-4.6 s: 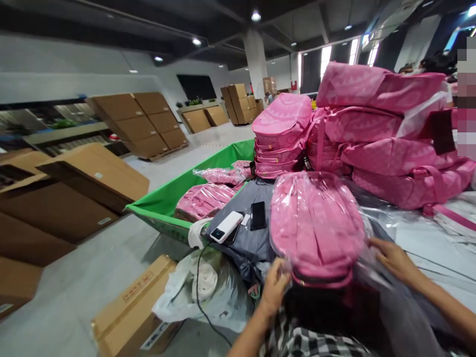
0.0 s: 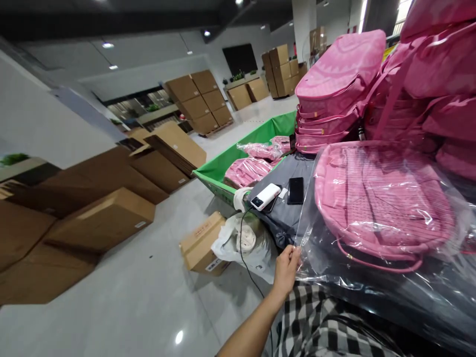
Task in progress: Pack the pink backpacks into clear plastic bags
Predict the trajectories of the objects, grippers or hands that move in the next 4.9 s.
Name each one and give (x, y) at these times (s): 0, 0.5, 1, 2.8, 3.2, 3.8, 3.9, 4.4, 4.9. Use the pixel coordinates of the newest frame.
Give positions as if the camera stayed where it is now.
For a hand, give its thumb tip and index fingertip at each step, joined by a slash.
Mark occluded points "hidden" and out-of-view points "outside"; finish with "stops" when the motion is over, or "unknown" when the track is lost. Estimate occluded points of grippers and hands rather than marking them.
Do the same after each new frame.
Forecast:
pink backpack: (383, 201) (383, 201) (383, 201) (376, 199) (374, 197) (381, 198) (383, 201) (376, 200) (381, 199)
clear plastic bag: (383, 223) (379, 229) (376, 219) (358, 206) (357, 202) (360, 203) (361, 206) (366, 210) (376, 209)
strip of clear tape: hidden hidden hidden hidden hidden hidden hidden (389, 224) (390, 237)
left hand: (300, 247)/(298, 262) (284, 255)/(288, 245) (291, 232)/(291, 240) (382, 241)/(362, 244) (378, 238)/(353, 241) (383, 241)/(362, 244) (384, 242)/(363, 244) (371, 238)/(366, 240) (372, 240)/(366, 241)

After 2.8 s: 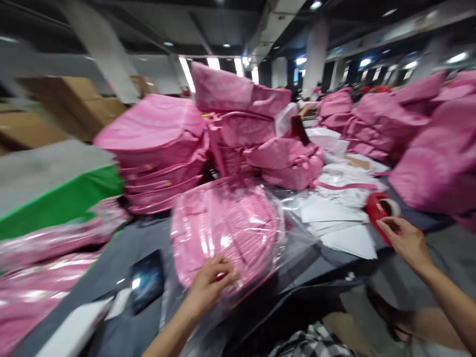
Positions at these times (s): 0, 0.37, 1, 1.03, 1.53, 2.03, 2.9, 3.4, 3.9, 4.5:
pink backpack: (225, 236) (227, 232) (229, 232) (231, 234) (228, 234) (233, 230) (227, 235) (228, 234) (229, 234) (224, 232)
clear plastic bag: (227, 243) (227, 238) (228, 238) (230, 241) (236, 240) (243, 234) (228, 244) (228, 243) (227, 242) (240, 228)
strip of clear tape: hidden (413, 222) (388, 251) (386, 253) (244, 248) (253, 255) hidden hidden hidden hidden
left hand: (244, 270)/(236, 284) (242, 269)/(234, 284) (246, 268)/(237, 283) (247, 268)/(237, 283) (243, 268)/(241, 274) (242, 271)/(240, 275) (200, 295)/(197, 297) unknown
right hand: (379, 222)/(381, 224) (416, 220)/(417, 229) unknown

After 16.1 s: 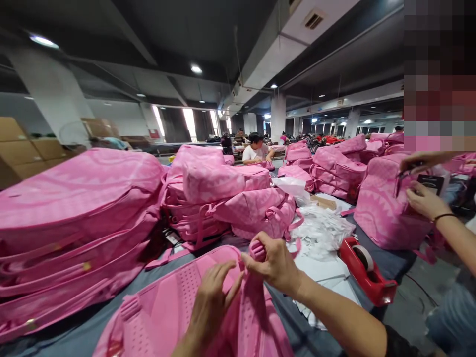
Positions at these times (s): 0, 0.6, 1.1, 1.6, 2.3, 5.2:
pink backpack: (197, 312) (190, 338) outside (192, 353) outside hidden
right hand: (236, 262)/(246, 257) (223, 256)/(242, 236) (184, 258)/(204, 247) (199, 267)/(195, 260) (219, 302)/(214, 302) unknown

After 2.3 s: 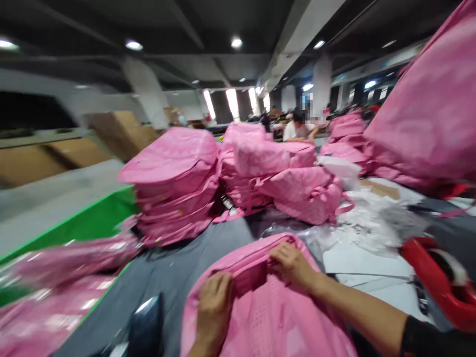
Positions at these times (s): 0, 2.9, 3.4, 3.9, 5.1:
pink backpack: (264, 307) hidden hidden (254, 307) (263, 322)

